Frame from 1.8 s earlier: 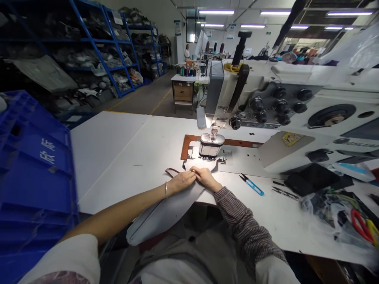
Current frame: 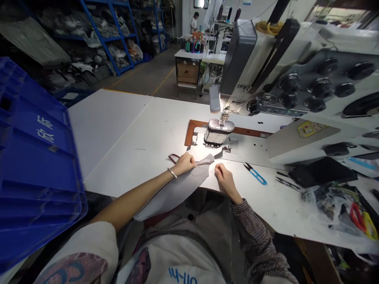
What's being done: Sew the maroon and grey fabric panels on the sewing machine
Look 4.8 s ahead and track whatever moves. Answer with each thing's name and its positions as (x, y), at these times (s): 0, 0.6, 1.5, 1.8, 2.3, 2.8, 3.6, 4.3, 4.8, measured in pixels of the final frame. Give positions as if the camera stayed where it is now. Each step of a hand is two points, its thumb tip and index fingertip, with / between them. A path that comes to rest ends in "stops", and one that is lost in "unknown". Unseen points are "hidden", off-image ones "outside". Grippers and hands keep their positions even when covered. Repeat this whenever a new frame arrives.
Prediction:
maroon and grey fabric panel: (178, 189) (186, 189) (178, 189) (209, 198) (207, 184) (212, 169) (211, 163) (208, 165) (208, 166)
blue thread snips: (256, 174) (254, 172) (276, 191) (294, 192) stops
left hand: (195, 165)/(194, 165) (198, 156)/(197, 158) (191, 198)/(197, 182) (202, 186)/(206, 177) (214, 143)/(217, 147) (227, 126)/(227, 128) (226, 125)/(220, 119) (225, 125)/(222, 118) (227, 127)/(222, 120)
right hand: (215, 168)/(214, 170) (256, 172)/(255, 171) (249, 176)/(253, 169) (242, 172)/(232, 165) (240, 154)/(237, 151) (230, 137)/(233, 133) (229, 134)/(231, 131) (226, 125)/(226, 130) (238, 131)/(237, 133)

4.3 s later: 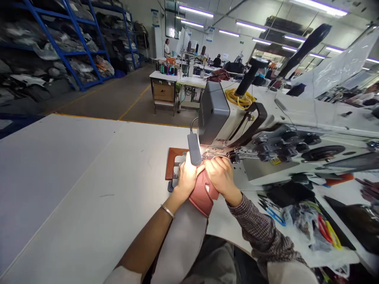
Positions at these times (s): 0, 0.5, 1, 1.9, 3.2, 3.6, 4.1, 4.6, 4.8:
left hand: (205, 163)/(202, 155) (208, 165)/(202, 156) (207, 163)/(200, 159) (205, 163)/(199, 157) (206, 164)/(201, 156) (206, 164)/(200, 157) (208, 165)/(200, 157) (205, 167)/(201, 156) (204, 176)/(207, 166)
right hand: (207, 163)/(207, 167) (219, 166)/(217, 166) (210, 172)/(214, 178) (210, 174)/(211, 166) stops

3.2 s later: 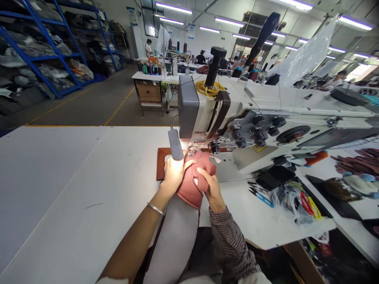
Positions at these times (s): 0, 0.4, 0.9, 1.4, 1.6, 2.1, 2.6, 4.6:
left hand: (193, 159)/(188, 151) (193, 159)/(187, 153) (195, 159)/(187, 152) (192, 161)/(187, 151) (191, 171)/(194, 160) stops

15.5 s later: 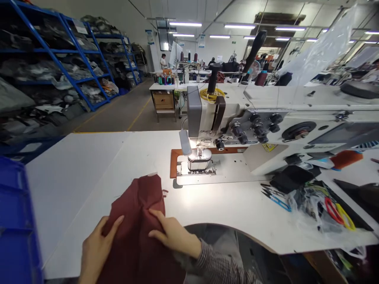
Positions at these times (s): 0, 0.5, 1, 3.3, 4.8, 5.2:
maroon and grey fabric panel: (137, 233) (153, 233) stops
blue thread snips: (278, 200) (275, 200) (267, 193) (257, 194) stops
small green-yellow tool: hidden hidden hidden hidden (314, 213) (322, 195)
left hand: (123, 214)/(119, 218) (198, 175)/(200, 171) (196, 174)/(196, 176) (184, 170)/(188, 169) stops

